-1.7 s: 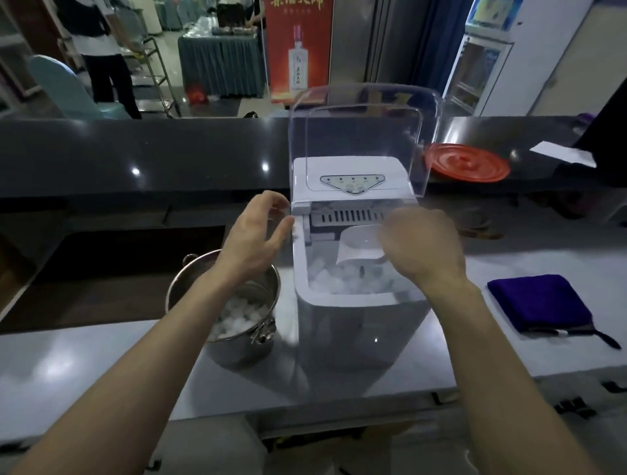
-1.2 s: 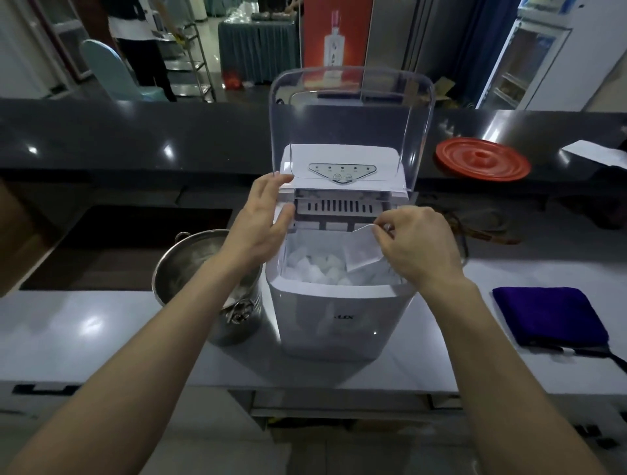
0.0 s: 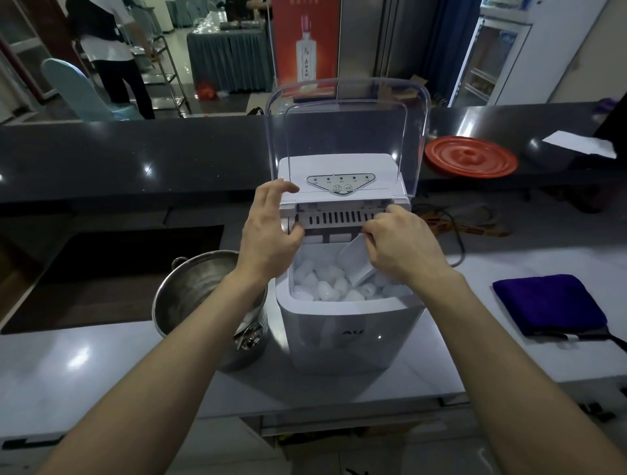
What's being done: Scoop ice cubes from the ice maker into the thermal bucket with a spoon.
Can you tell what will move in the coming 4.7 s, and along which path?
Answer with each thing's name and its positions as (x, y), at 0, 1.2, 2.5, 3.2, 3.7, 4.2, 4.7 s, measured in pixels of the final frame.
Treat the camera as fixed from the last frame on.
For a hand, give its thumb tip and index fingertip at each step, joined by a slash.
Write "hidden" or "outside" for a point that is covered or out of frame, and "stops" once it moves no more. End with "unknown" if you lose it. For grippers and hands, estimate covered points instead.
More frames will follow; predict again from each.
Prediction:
white plastic ice scoop: (357, 259) (332, 270) (335, 249) (326, 233) (244, 238) (217, 283) (232, 301)
stainless steel ice bucket: (206, 306) (206, 306) (206, 306) (206, 306) (219, 308) (212, 312) (210, 312)
left hand: (297, 224)/(295, 191) (295, 222)/(294, 191) (293, 220)/(295, 192) (277, 215)/(280, 192) (193, 276)/(187, 268) (178, 276)/(182, 280) (178, 277)/(186, 268)
right hand: (370, 233)/(373, 241) (355, 255)/(353, 262) (375, 247)/(362, 242) (371, 228)/(358, 232) (284, 232)/(277, 235) (253, 291)/(248, 286) (258, 292)/(257, 287)

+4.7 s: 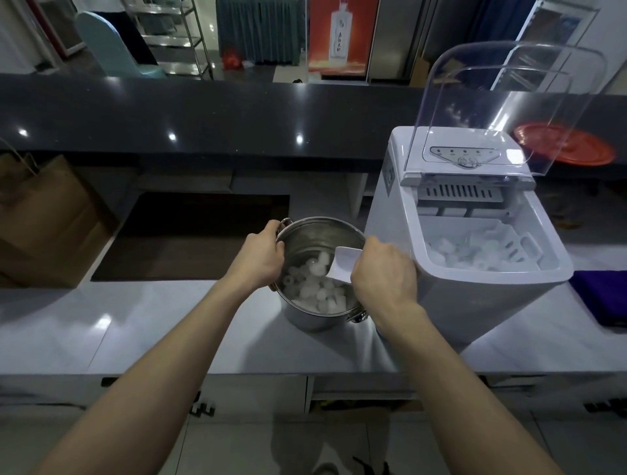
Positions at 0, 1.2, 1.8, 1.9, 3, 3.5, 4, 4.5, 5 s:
white plastic ice scoop: (345, 264) (471, 214) (503, 221) (498, 222) (497, 245) (476, 251) (444, 253) (442, 246) (449, 230)
stainless steel ice bucket: (319, 273) (340, 268) stops
left hand: (279, 238)/(283, 230) (406, 183)/(403, 172) (426, 181)/(420, 167) (425, 184)/(421, 168) (409, 189)/(418, 169) (400, 194)/(418, 170) stops
right hand: (375, 257)/(370, 253) (509, 209)/(504, 208) (526, 209)/(515, 198) (524, 208)/(511, 197) (521, 227)/(502, 214) (505, 231)/(495, 232) (471, 238)/(463, 240) (484, 239)/(466, 236) (500, 230)/(475, 217)

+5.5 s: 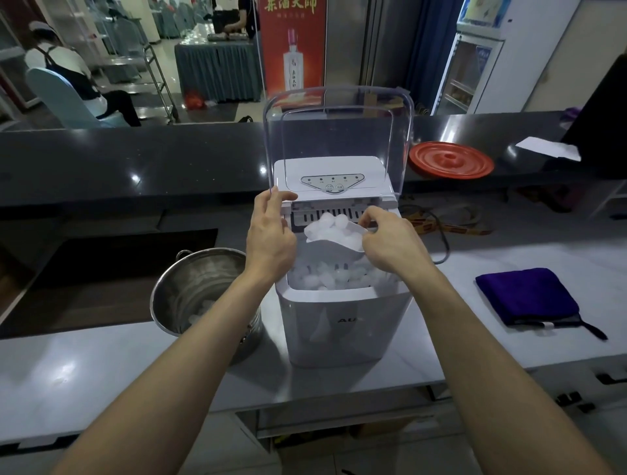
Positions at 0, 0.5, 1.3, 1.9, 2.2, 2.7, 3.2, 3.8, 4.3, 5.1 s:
white plastic ice scoop: (337, 236) (302, 222) (213, 245) (210, 286) (212, 295) (213, 284) (237, 248) (324, 223) (357, 252) (337, 272)
left hand: (278, 223)/(295, 197) (214, 236)/(224, 217) (166, 280)/(174, 287) (159, 288)/(156, 294) (161, 292)/(156, 296) (166, 284)/(162, 289) (184, 272)/(183, 261) (269, 215)/(274, 208) (294, 204)/(296, 197) (281, 211)/(290, 198)
right hand: (378, 237)/(360, 228) (342, 220)/(328, 210) (249, 242)/(240, 242) (244, 287)/(239, 279) (241, 286)/(240, 281) (235, 268)/(235, 269) (262, 239)/(265, 235) (352, 216)/(352, 211) (365, 229)/(360, 223) (352, 247)/(348, 248)

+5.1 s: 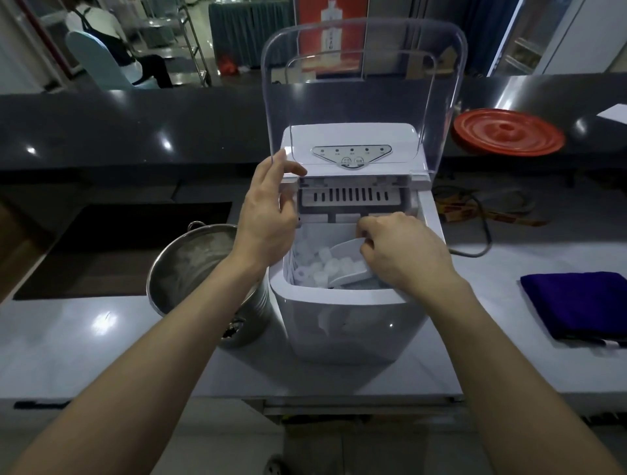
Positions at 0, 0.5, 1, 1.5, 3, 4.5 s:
white plastic ice scoop: (350, 262) (348, 260) (347, 259) (345, 263) (337, 226) (227, 274)
left hand: (286, 188)/(298, 172) (289, 187)/(306, 174) (288, 187)/(305, 171) (288, 187)/(305, 172) (258, 190)/(283, 167) (187, 247)/(197, 246)
right hand: (370, 234)/(365, 235) (373, 235)/(362, 230) (374, 238)/(358, 230) (370, 249)/(355, 244) (380, 219)/(363, 211) (254, 285)/(256, 270)

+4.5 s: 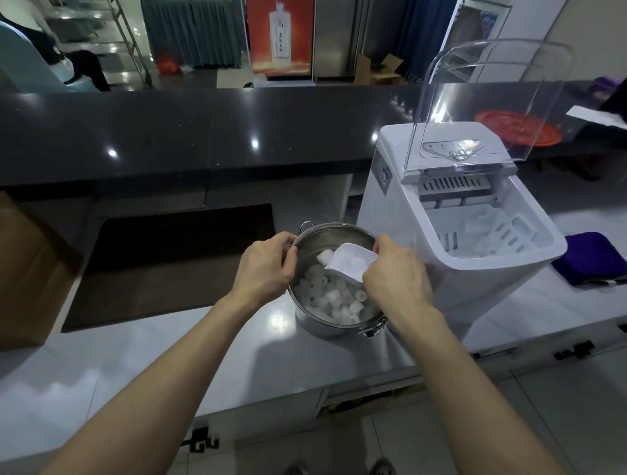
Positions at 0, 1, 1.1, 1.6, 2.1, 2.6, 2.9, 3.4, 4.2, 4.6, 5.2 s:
white plastic ice scoop: (351, 263) (353, 241) (361, 227) (449, 187) (477, 216) (453, 225) (448, 236) (448, 235) (444, 224) (444, 238) (437, 244)
left hand: (295, 245)/(299, 243) (297, 231)/(293, 236) (299, 225)/(296, 226) (365, 185)/(364, 178) (427, 171)/(418, 157) (410, 174)/(417, 157) (407, 179)/(418, 158) (397, 188)/(416, 157) (396, 191)/(415, 158) stops
right hand: (388, 268)/(380, 256) (384, 232)/(377, 222) (393, 218)/(389, 211) (494, 174)/(485, 162) (489, 198)/(480, 188) (460, 211)/(450, 200) (452, 217)/(439, 209) (455, 214)/(442, 207) (451, 205)/(442, 198) (452, 212)/(437, 209) (452, 218)/(434, 216)

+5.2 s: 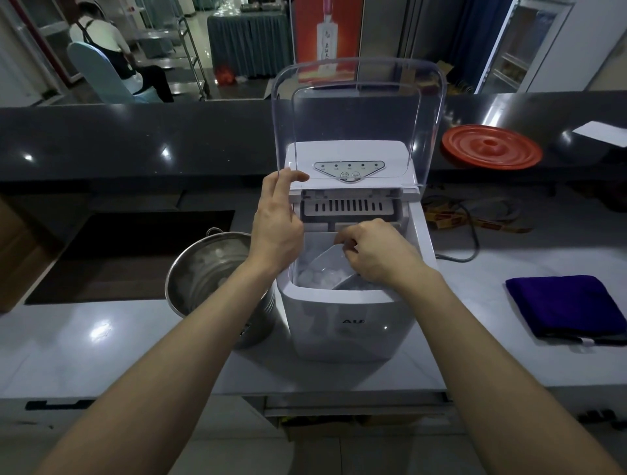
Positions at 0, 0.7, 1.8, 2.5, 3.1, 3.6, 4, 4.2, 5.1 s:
white plastic ice scoop: (331, 268) (326, 266) (327, 253) (339, 229) (345, 214) (255, 218) (223, 240) (225, 255) (228, 267)
left hand: (282, 212)/(304, 178) (283, 214)/(304, 178) (282, 214)/(304, 178) (279, 215)/(303, 179) (282, 209)/(310, 179) (201, 227)/(210, 218) (207, 246)/(210, 248) stops
right hand: (347, 243)/(335, 239) (352, 248)/(342, 249) (361, 246)/(347, 239) (381, 234)/(363, 226) (387, 224)/(374, 220) (288, 228)/(282, 222) (253, 253)/(247, 247) (254, 265)/(250, 260) (258, 257)/(254, 256)

